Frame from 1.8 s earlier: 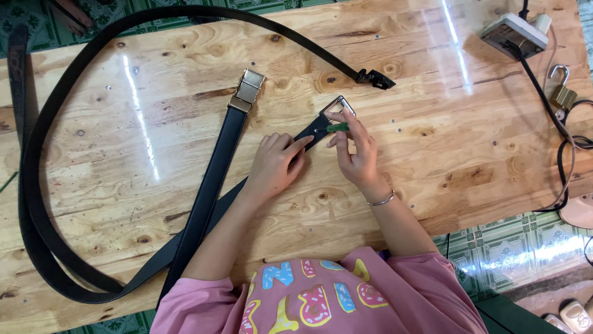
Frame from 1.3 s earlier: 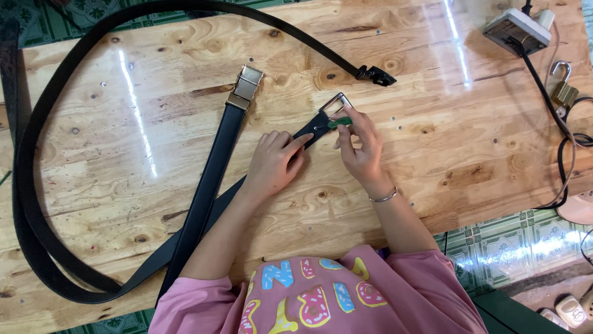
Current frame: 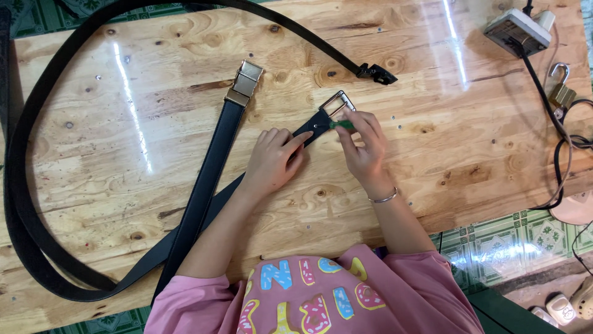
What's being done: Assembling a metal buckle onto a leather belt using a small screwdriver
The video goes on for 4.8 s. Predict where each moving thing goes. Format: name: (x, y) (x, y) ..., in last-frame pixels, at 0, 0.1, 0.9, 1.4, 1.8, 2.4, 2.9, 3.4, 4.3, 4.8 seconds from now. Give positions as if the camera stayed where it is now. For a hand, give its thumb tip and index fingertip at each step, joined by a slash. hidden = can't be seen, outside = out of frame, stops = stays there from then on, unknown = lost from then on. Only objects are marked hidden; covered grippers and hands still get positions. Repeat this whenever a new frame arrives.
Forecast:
right hand: (337, 126)/(345, 108) (344, 126)/(346, 104) (344, 126)/(352, 98) (337, 126)/(344, 105) (344, 126)/(351, 101) (341, 121)/(347, 112) (344, 126)/(349, 107) (334, 127)/(337, 117) (338, 126)/(344, 109) (349, 126)/(350, 103)

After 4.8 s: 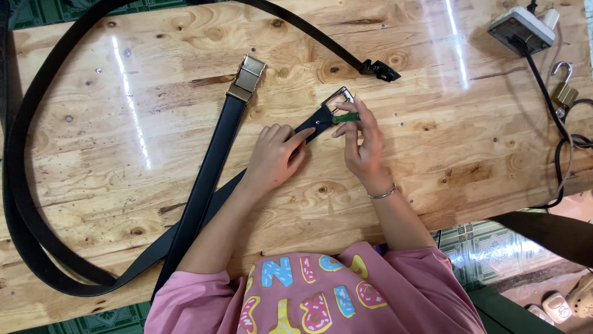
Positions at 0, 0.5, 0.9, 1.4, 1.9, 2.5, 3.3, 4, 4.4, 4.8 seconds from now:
small green screwdriver: (342, 118) (341, 120) (341, 123) (337, 131) (343, 126) (346, 125) (337, 135) (338, 133) (329, 137) (305, 150)
left hand: (305, 145)/(313, 133) (304, 144)/(312, 131) (304, 143)/(314, 130) (297, 133)/(297, 129) (268, 133)/(270, 101) (272, 139)/(287, 128) (265, 142)/(277, 128) (264, 139)/(276, 127) (268, 135)/(279, 128) (267, 131)/(278, 125)
right hand: (353, 122)/(355, 99) (353, 124)/(353, 101) (337, 124)/(343, 109) (328, 132)/(331, 126) (336, 124)/(343, 112) (340, 125)/(346, 113) (328, 135)/(330, 124) (331, 131)/(335, 120) (322, 136)/(325, 128) (302, 151)/(300, 138)

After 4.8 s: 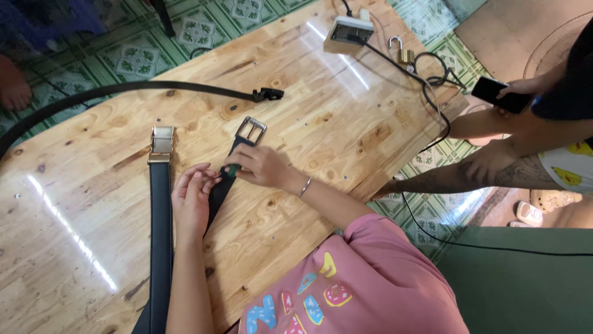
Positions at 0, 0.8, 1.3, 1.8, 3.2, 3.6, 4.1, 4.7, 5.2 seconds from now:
small green screwdriver: (231, 170) (245, 128) (245, 129) (247, 131) (262, 126) (255, 136) (250, 141) (221, 137) (220, 133)
right hand: (228, 171)/(222, 163) (237, 140)/(232, 147) (238, 140)/(232, 145) (236, 139)/(227, 138) (252, 128)/(263, 103) (246, 139)/(253, 117) (242, 142)/(240, 125) (220, 135)/(203, 126) (224, 133)/(204, 125)

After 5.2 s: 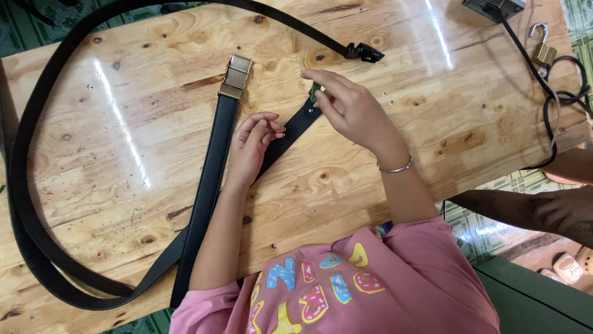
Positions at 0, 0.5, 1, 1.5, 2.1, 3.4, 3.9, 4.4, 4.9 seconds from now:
small green screwdriver: (315, 93) (322, 90) (284, 128) (295, 109) (303, 95) (333, 81) (336, 82) (332, 83) (323, 98)
right hand: (319, 94)/(301, 78) (318, 95)/(314, 63) (291, 127)/(288, 117) (297, 116)/(292, 105) (308, 107)/(303, 93) (318, 99)/(343, 63) (322, 93)/(329, 72) (314, 97)/(341, 59) (328, 97)/(317, 85)

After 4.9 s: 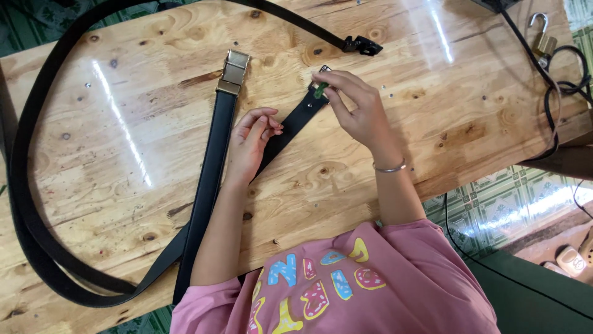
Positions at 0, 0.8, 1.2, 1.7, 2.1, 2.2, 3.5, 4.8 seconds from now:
small green screwdriver: (320, 91) (319, 90) (317, 89) (322, 89) (329, 96) (332, 95) (334, 92) (339, 94)
black belt with silver pin buckle: (307, 109) (307, 109) (307, 109) (307, 109) (309, 113) (311, 111) (319, 101) (318, 101)
left hand: (265, 118)/(274, 111) (265, 118)/(275, 113) (265, 118)/(275, 114) (281, 124)/(287, 116) (303, 122)/(298, 107) (315, 121)/(300, 98) (317, 112)/(307, 101) (316, 114)/(307, 101)
right hand: (324, 90)/(313, 77) (321, 90)/(308, 68) (317, 87)/(306, 66) (324, 93)/(315, 68) (327, 99)/(324, 75) (330, 99)/(330, 77) (329, 96)/(332, 75) (338, 93)/(341, 81)

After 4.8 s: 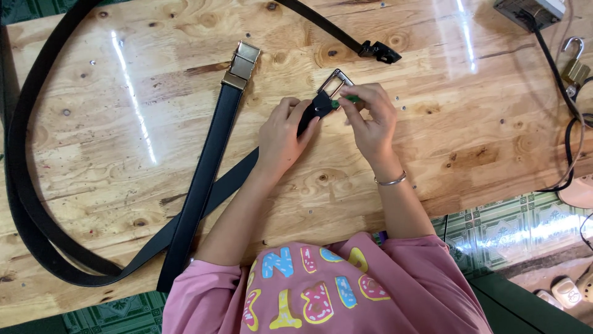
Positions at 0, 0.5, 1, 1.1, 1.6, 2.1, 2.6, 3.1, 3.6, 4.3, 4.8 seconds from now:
small green screwdriver: (343, 101) (332, 106) (396, 86) (403, 76) (372, 89) (376, 89) (353, 101) (306, 106) (301, 116) (300, 120) (293, 126)
black belt with gold clamp buckle: (209, 158) (209, 158) (209, 158) (209, 158) (209, 158) (228, 103) (203, 182) (244, 109) (245, 110) (253, 120) (263, 125)
black belt with silver pin buckle: (316, 109) (314, 113) (309, 117) (308, 118) (310, 119) (311, 127) stops
left hand: (317, 117)/(309, 103) (318, 119)/(309, 104) (313, 120)/(308, 105) (313, 120)/(308, 107) (313, 121)/(309, 101) (243, 99)/(218, 85) (257, 98)/(233, 86) (267, 103)/(244, 87) (266, 103)/(243, 86) (272, 110)/(254, 88) (283, 119)/(265, 100)
right hand: (341, 100)/(346, 88) (334, 108)/(332, 85) (405, 77)/(411, 56) (397, 72)/(396, 59) (348, 90)/(354, 79) (355, 87)/(364, 79) (356, 96)/(348, 92) (313, 112)/(315, 104) (301, 128)/(301, 110) (300, 128)/(294, 113) (297, 129)/(289, 138)

